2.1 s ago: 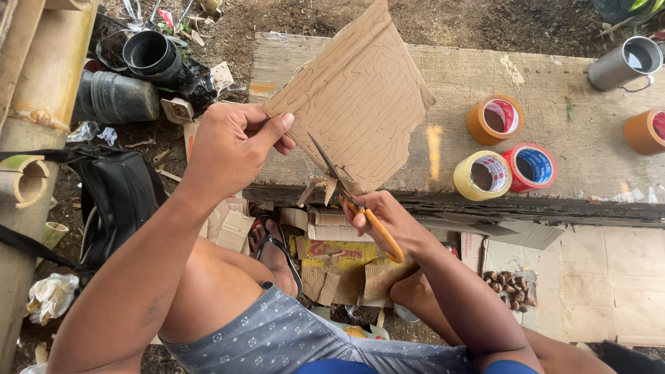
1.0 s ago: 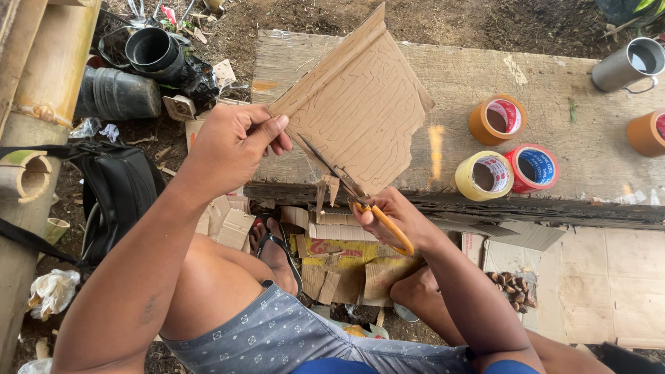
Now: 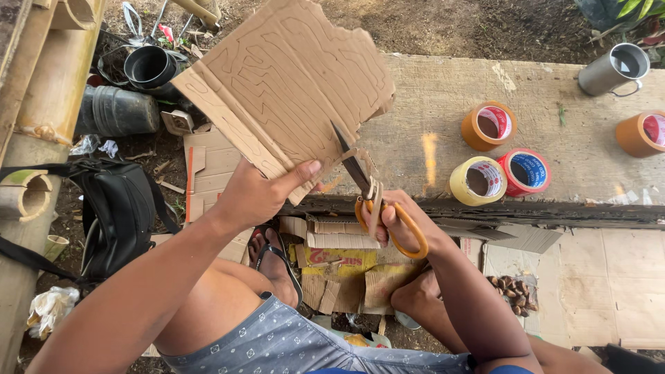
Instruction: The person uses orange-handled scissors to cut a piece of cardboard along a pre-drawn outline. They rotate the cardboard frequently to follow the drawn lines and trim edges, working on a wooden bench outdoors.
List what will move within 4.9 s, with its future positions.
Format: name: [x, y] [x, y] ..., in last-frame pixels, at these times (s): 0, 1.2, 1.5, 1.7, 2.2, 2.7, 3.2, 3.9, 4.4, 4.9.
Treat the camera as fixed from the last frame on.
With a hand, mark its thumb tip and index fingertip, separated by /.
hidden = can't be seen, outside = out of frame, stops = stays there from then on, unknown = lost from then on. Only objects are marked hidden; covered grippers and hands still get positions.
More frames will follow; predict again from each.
orange-handled scissors: [369, 192] [364, 192] [365, 192] [365, 191] [363, 190] [346, 199] [332, 212] [344, 201] [345, 209] [344, 214]
cardboard piece with drawn outlines: [290, 91] [317, 106] [319, 106] [327, 99] [351, 84] [343, 106] [324, 137] [335, 144] [350, 132] [375, 145]
left hand: [315, 166]/[317, 164] [327, 183]/[331, 176] [331, 185]/[333, 179] [331, 190]/[337, 173] [323, 168]/[323, 167] [300, 176]/[301, 173] [276, 182]/[273, 148] [313, 166]/[300, 189] [308, 164]/[288, 194] [317, 181]/[297, 208]
right hand: [393, 216]/[383, 230] [386, 225]/[362, 224] [385, 225]/[355, 221] [386, 225]/[356, 218] [388, 221]/[358, 223] [375, 223]/[357, 233] [352, 227]/[347, 248] [392, 187]/[347, 248] [377, 209]/[343, 252] [367, 238]/[344, 245]

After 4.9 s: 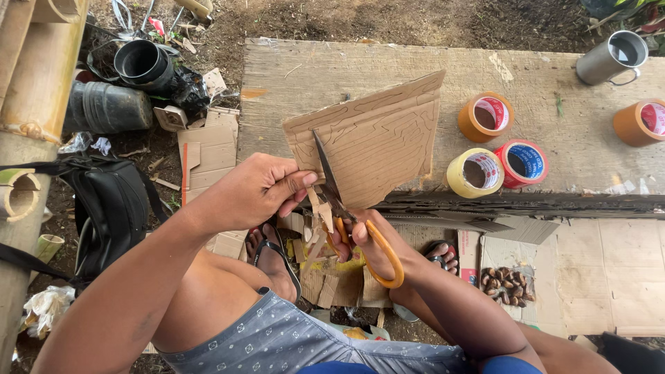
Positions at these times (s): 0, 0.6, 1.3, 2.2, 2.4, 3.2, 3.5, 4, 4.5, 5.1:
orange-handled scissors: [341, 211] [332, 223] [319, 247] [359, 190] [358, 190] [350, 195] [336, 217] [333, 208] [343, 192] [343, 197]
cardboard piece with drawn outlines: [371, 140] [345, 148] [329, 210] [376, 164] [372, 166] [364, 169] [348, 193] [350, 147] [353, 106] [356, 125]
left hand: [313, 177]/[293, 205] [287, 140]/[284, 118] [348, 214]/[333, 195] [331, 145]/[329, 143] [328, 144]/[326, 147] [328, 158]/[315, 157] [341, 163]/[349, 133] [295, 120]/[293, 112] [275, 111]/[277, 111] [289, 123]/[294, 114]
right hand: [363, 234]/[341, 242] [342, 244]/[357, 250] [322, 263]/[346, 266] [380, 210]/[358, 223] [377, 211]/[364, 224] [363, 207]/[360, 228] [335, 233]/[357, 241] [338, 213]/[356, 239] [360, 208]/[360, 229] [354, 202]/[366, 229]

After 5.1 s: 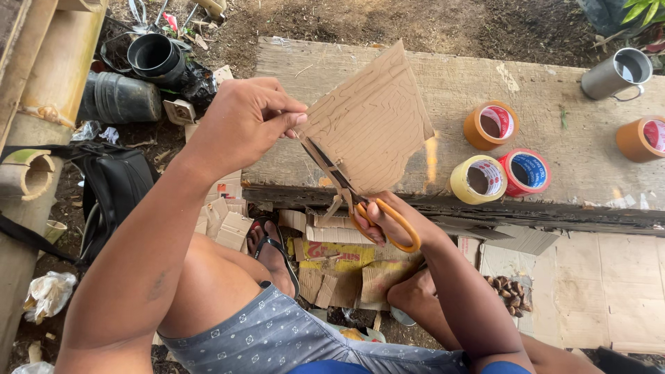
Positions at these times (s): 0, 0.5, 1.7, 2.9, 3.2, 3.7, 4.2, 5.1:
orange-handled scissors: [351, 194] [349, 200] [354, 205] [380, 180] [380, 180] [392, 176] [381, 182] [355, 202]
cardboard piece with drawn outlines: [369, 123] [357, 129] [366, 136] [312, 68] [334, 81] [339, 81] [333, 77] [359, 111]
left hand: [304, 118]/[309, 109] [302, 114]/[305, 107] [306, 128]/[310, 117] [324, 135]/[327, 119] [340, 158]/[340, 142] [355, 156]/[357, 147] [335, 157]/[338, 138] [308, 121]/[308, 55]
right hand: [362, 199]/[372, 227] [369, 210]/[364, 231] [365, 220]/[375, 231] [414, 198]/[382, 218] [414, 207]/[372, 217] [426, 202]/[382, 212] [407, 213]/[377, 214] [352, 217]/[369, 231]

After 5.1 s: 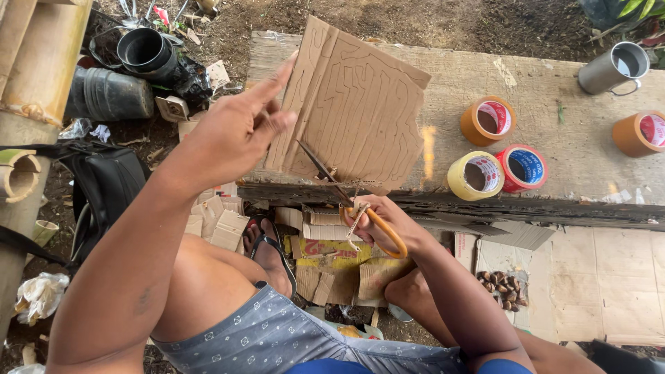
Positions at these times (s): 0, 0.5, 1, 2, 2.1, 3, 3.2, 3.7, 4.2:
orange-handled scissors: [348, 201] [359, 176] [360, 190] [362, 191] [359, 189] [357, 192] [361, 191] [359, 187] [356, 193]
cardboard piece with drawn outlines: [350, 109] [399, 98] [364, 117] [370, 103] [370, 97] [371, 95] [373, 89] [401, 88] [375, 109]
left hand: [297, 120]/[297, 52] [326, 128]/[326, 129] [291, 103]/[294, 98] [297, 107]/[296, 106] [297, 105]/[295, 105] [297, 110]/[293, 114] [296, 109]/[288, 114] [323, 124]/[328, 138] [312, 121]/[315, 132]
right hand: [345, 216]/[363, 230] [382, 195]/[350, 206] [401, 212]/[367, 233] [392, 209]/[373, 231] [393, 205]/[367, 229] [400, 206]/[366, 237] [394, 211]/[365, 234] [368, 212]/[361, 225] [383, 217]/[357, 232]

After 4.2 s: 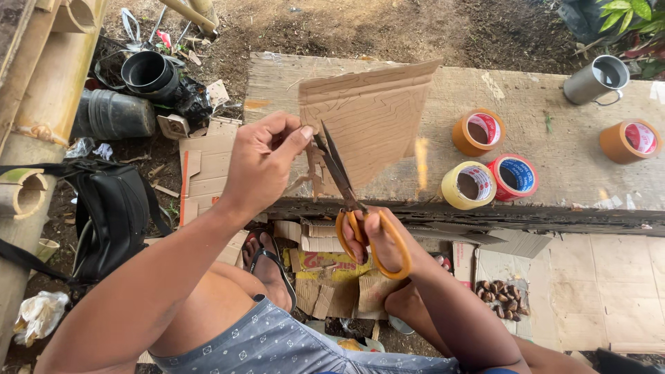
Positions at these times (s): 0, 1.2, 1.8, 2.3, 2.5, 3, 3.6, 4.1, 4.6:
orange-handled scissors: [351, 202] [350, 243] [337, 234] [342, 247] [332, 248] [339, 246] [362, 183] [355, 192] [352, 190]
cardboard piece with drawn outlines: [367, 122] [311, 203] [317, 171] [316, 205] [322, 202] [326, 199] [395, 146] [375, 170] [372, 173]
left hand: [307, 134]/[311, 144] [309, 175]/[287, 180] [299, 150]/[280, 159] [312, 176]/[291, 182] [321, 179]/[302, 186] [324, 177]/[311, 182] [335, 142]/[338, 151] [330, 155]/[328, 160] [331, 162]/[330, 166]
right hand: [376, 224]/[353, 240] [358, 254]/[385, 258] [356, 236]/[373, 259] [349, 263]/[368, 265] [349, 250]/[365, 271] [347, 248]/[375, 265] [379, 207]/[359, 216] [370, 212]/[362, 227] [377, 211]/[353, 229]

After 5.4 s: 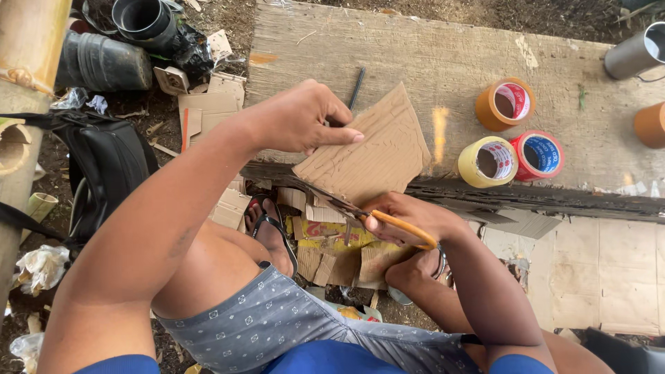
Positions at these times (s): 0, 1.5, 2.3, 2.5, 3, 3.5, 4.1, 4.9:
orange-handled scissors: [359, 214] [372, 180] [375, 178] [389, 161] [392, 167] [406, 156] [406, 157] [405, 162]
cardboard piece with drawn outlines: [372, 151] [353, 57] [375, 65] [365, 30] [333, 42] [333, 44] [325, 44] [344, 51]
left hand: [358, 141]/[331, 141] [309, 79]/[312, 56] [312, 64]/[310, 91] [303, 60]/[308, 82] [349, 107]/[351, 97] [364, 122]/[366, 109] [361, 122]/[362, 105] [362, 135]/[361, 131]
right hand: [363, 224]/[390, 237] [392, 183]/[389, 214] [382, 186]/[389, 205] [410, 172]/[392, 194] [424, 188]/[392, 201] [443, 181]/[397, 194] [431, 188]/[391, 186] [428, 197]/[394, 194]

